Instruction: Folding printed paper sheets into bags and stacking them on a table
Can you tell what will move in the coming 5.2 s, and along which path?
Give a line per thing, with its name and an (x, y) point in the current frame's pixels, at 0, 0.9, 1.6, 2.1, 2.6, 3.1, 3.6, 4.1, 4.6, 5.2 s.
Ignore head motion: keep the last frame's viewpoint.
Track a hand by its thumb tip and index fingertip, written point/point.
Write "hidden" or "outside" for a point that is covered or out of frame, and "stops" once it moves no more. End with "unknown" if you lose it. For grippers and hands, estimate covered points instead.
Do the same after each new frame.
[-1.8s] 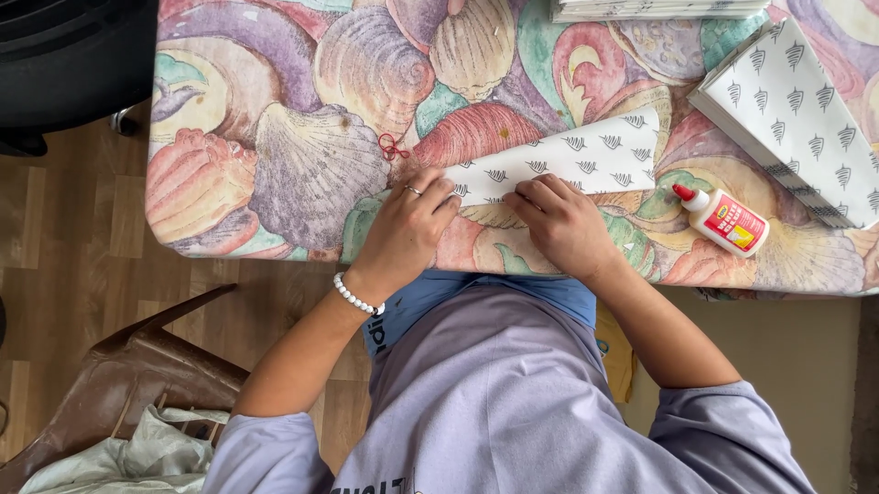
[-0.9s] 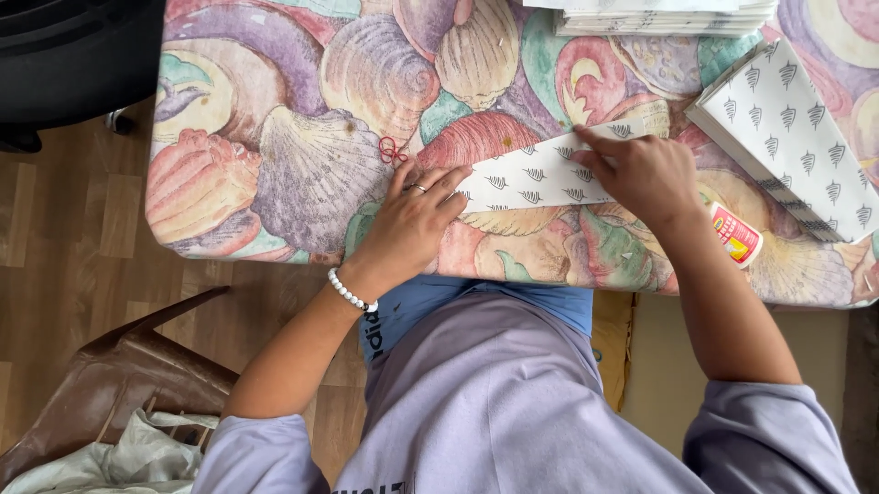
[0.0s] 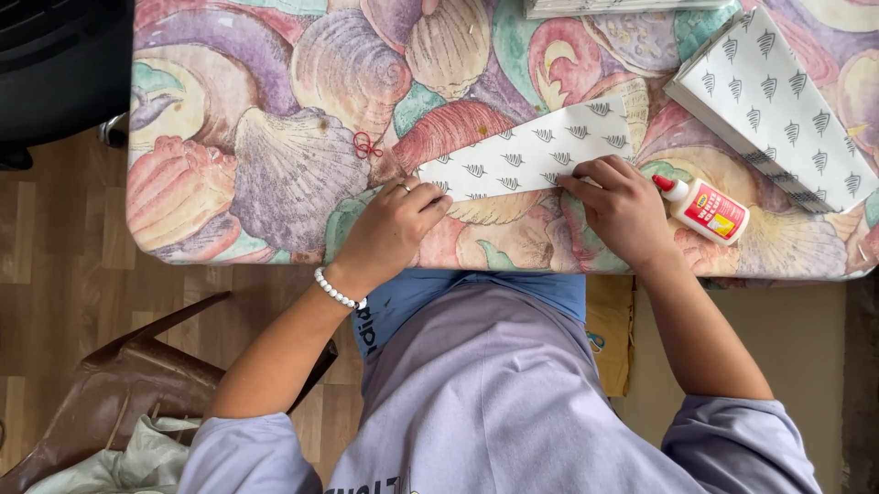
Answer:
folded leaf-print paper bag: (529, 155) (533, 150) (545, 151) (544, 150) (532, 153) (558, 149) (769, 86) (782, 111) (765, 145) (749, 108)
white glue bottle with red cap: (707, 210) (707, 210) (707, 210) (707, 210) (707, 210) (707, 210) (707, 210) (707, 210) (709, 204) (785, 131)
left hand: (432, 207)/(444, 206) (440, 207)/(455, 194) (441, 203)/(455, 191) (441, 202)/(451, 195) (448, 209)/(457, 189) (496, 187)/(486, 157) (712, 159)/(711, 61) (698, 124)/(838, 43) (685, 118)/(751, 81) (689, 119)/(764, 75)
right hand: (583, 183)/(567, 184) (527, 190)/(520, 143) (618, 121)/(624, 83) (592, 188)/(583, 187) (559, 141)/(555, 118) (577, 221)/(575, 218) (806, 128)/(860, 63) (764, 159)/(853, 61) (706, 223)/(733, 180) (785, 152)/(809, 120)

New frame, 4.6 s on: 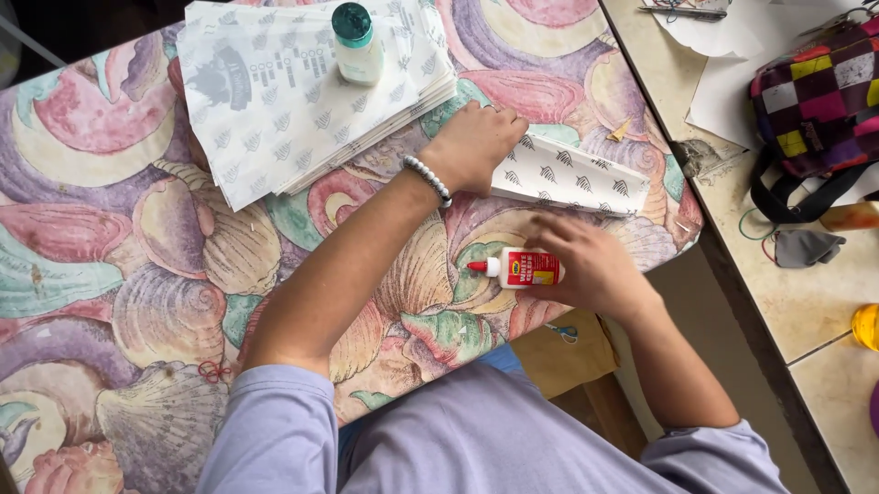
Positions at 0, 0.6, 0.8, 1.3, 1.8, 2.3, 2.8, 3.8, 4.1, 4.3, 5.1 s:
folded leaf-print paper bag: (560, 176) (518, 155) stops
white glue bottle with red cap: (525, 268) (558, 173) (558, 172) (558, 181) stops
printed white paper sheets: (309, 89) (309, 89) (309, 89) (309, 89) (295, 74) (305, 71) (307, 70) (302, 121) (208, 181) (181, 230) (319, 284)
small bottle with teal cap: (357, 47) (357, 47) (357, 47) (357, 47) (357, 47) (357, 47) (357, 47) (339, 45) (340, 34) (307, 68) hidden
left hand: (482, 187)/(515, 136) (482, 191)/(518, 134) (485, 212)/(526, 126) (117, 260)/(100, 248) (211, 183)/(201, 149) (233, 186)/(219, 163) (247, 172)/(236, 167) (200, 118)/(191, 100) (85, 223)/(57, 198) (55, 311)/(29, 280) (179, 435)/(181, 420)
right hand: (522, 296)/(525, 250) (562, 197)/(561, 169) (540, 182)/(553, 149) (237, 202)/(232, 201) (233, 145)/(252, 141) (244, 130)/(224, 69) (247, 138)/(217, 67) (337, 79)/(319, 8) (339, 59)/outside (337, 60)/(329, 1) (378, 293)/(394, 239)

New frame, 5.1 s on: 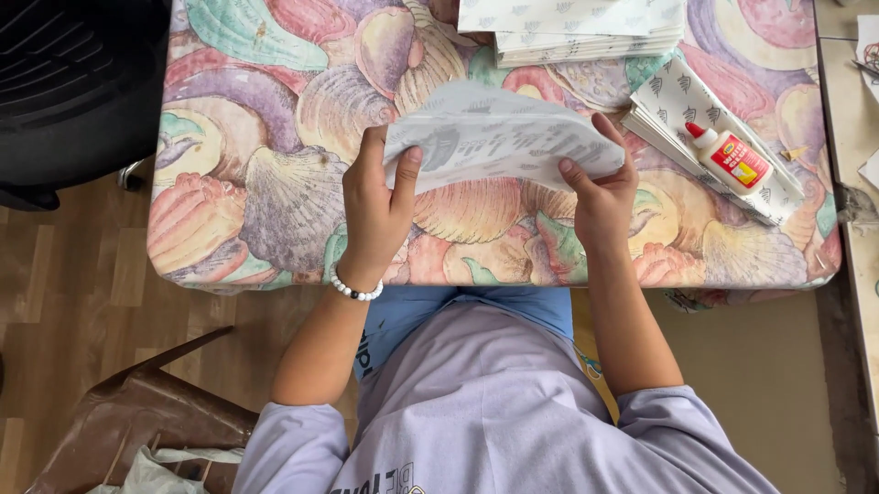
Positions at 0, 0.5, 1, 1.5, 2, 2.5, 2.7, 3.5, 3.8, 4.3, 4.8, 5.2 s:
printed white paper sheets: (497, 140) (497, 138) (503, 140) (507, 134) (506, 146) (511, 140) (514, 137) (494, 147) (492, 143) (494, 142) (489, 199) (495, 210)
left hand: (408, 147)/(406, 143) (412, 129)/(409, 124) (410, 131)/(411, 134) (422, 131)/(422, 130) (420, 140)/(422, 141) (424, 141)/(426, 137) (424, 140)/(429, 140) (419, 153)/(412, 134) (409, 150)/(413, 143) (409, 149)/(416, 144) (428, 220)/(433, 228) (423, 149)/(428, 131)
right hand: (561, 160)/(603, 117) (552, 164)/(590, 117) (571, 157)/(629, 114) (570, 155)/(618, 118) (580, 158)/(623, 122) (580, 160)/(601, 135) (582, 159)/(600, 145) (520, 108)/(516, 114) (518, 106)/(514, 109) (518, 104)/(520, 103) (529, 137)/(530, 136) (468, 147)/(464, 142)

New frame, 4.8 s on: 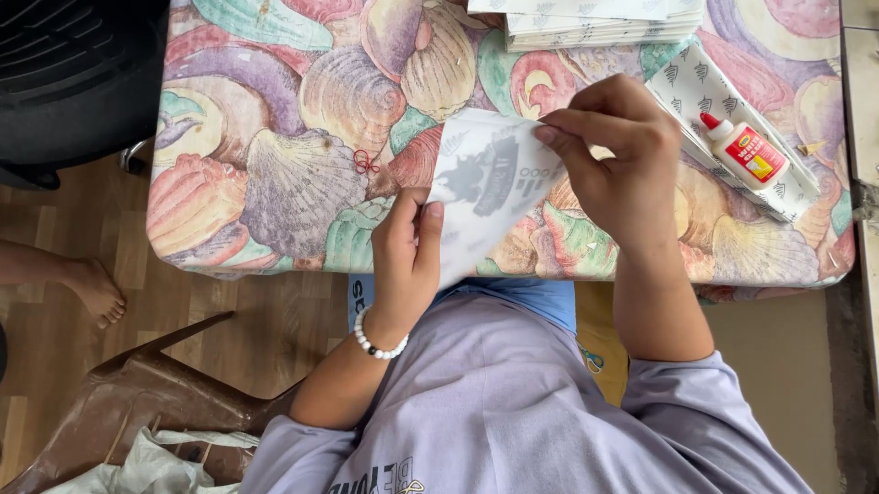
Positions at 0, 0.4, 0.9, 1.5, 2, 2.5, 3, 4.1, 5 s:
printed white paper sheets: (497, 185) (501, 198) (497, 194) (478, 188) (475, 187) (482, 185) (488, 154) (521, 132) (521, 138)
left hand: (434, 206)/(438, 215) (429, 135)/(434, 116) (414, 125)/(403, 150) (401, 121)/(405, 119) (398, 123)/(406, 119) (403, 125)/(409, 121) (422, 134)/(417, 137) (431, 152)/(433, 133) (434, 154)/(430, 135)
right hand: (541, 121)/(542, 119) (475, 133)/(472, 128) (471, 129)/(466, 124) (519, 126)/(517, 129) (524, 129)/(518, 122) (527, 120)/(521, 115) (578, 108)/(577, 111) (592, 144)/(642, 101) (597, 143)/(644, 101)

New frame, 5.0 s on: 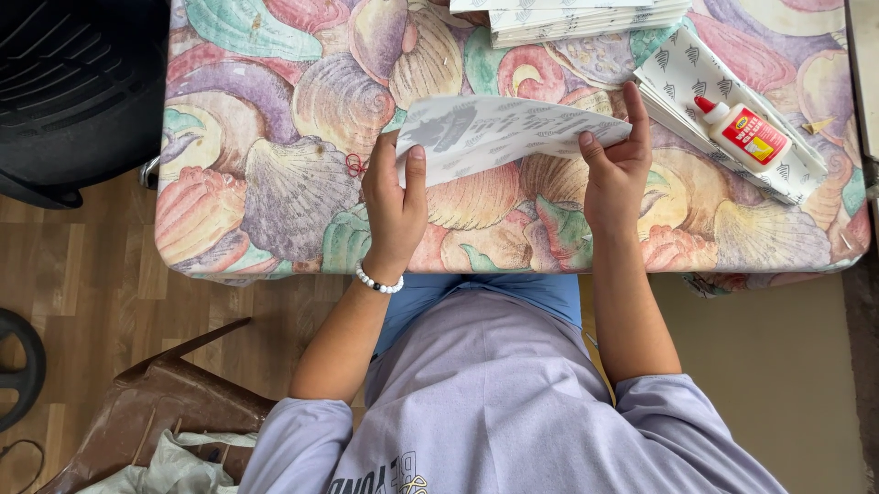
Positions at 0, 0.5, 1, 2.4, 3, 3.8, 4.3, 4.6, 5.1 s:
printed white paper sheets: (504, 132) (505, 135) (492, 140) (491, 188) (491, 188) (489, 190) (492, 192) stops
left hand: (414, 152)/(411, 134) (412, 152)/(409, 143) (415, 154)/(415, 145) (415, 127)/(406, 137) (424, 131)/(404, 144) (372, 119)/(386, 109) (435, 166)/(446, 129) (438, 169)/(455, 130) (457, 158)/(455, 153)
right hand: (584, 132)/(629, 87) (583, 130)/(631, 83) (525, 103)/(526, 94) (468, 122)/(466, 127) (475, 127)/(485, 141) (455, 139)/(446, 135) (479, 144)/(477, 139) (476, 135)/(480, 140) (507, 124)/(496, 133)

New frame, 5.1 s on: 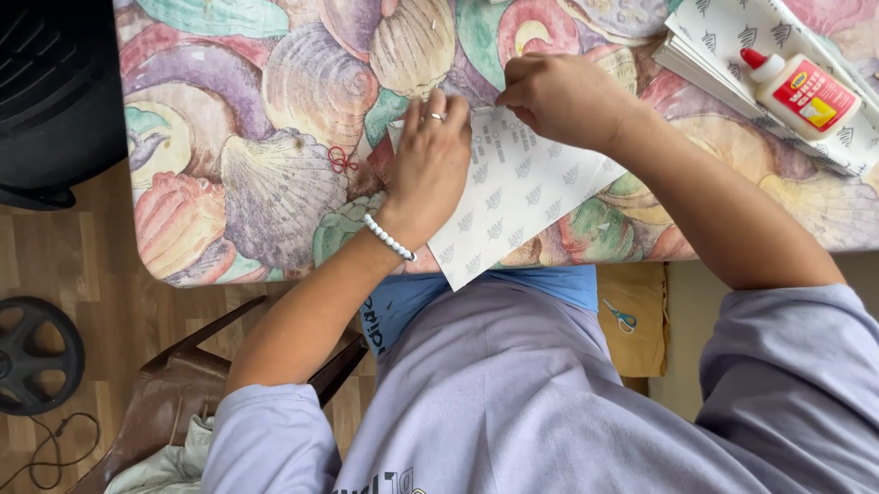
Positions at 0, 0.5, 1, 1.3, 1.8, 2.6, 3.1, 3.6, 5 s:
left hand: (456, 144)/(454, 138) (461, 149)/(483, 106) (468, 151)/(489, 101) (470, 150)/(488, 102) (470, 151)/(495, 106) (477, 152)/(507, 105) (475, 156)/(507, 103) (477, 148)/(507, 103) (492, 119)/(487, 107)
right hand: (513, 100)/(501, 111) (512, 112)/(523, 123) (573, 81)/(557, 96) (571, 85)/(563, 96) (582, 95)/(588, 115) (588, 97)/(593, 120) (580, 102)/(587, 114) (559, 108)/(568, 102) (659, 181)/(670, 152)

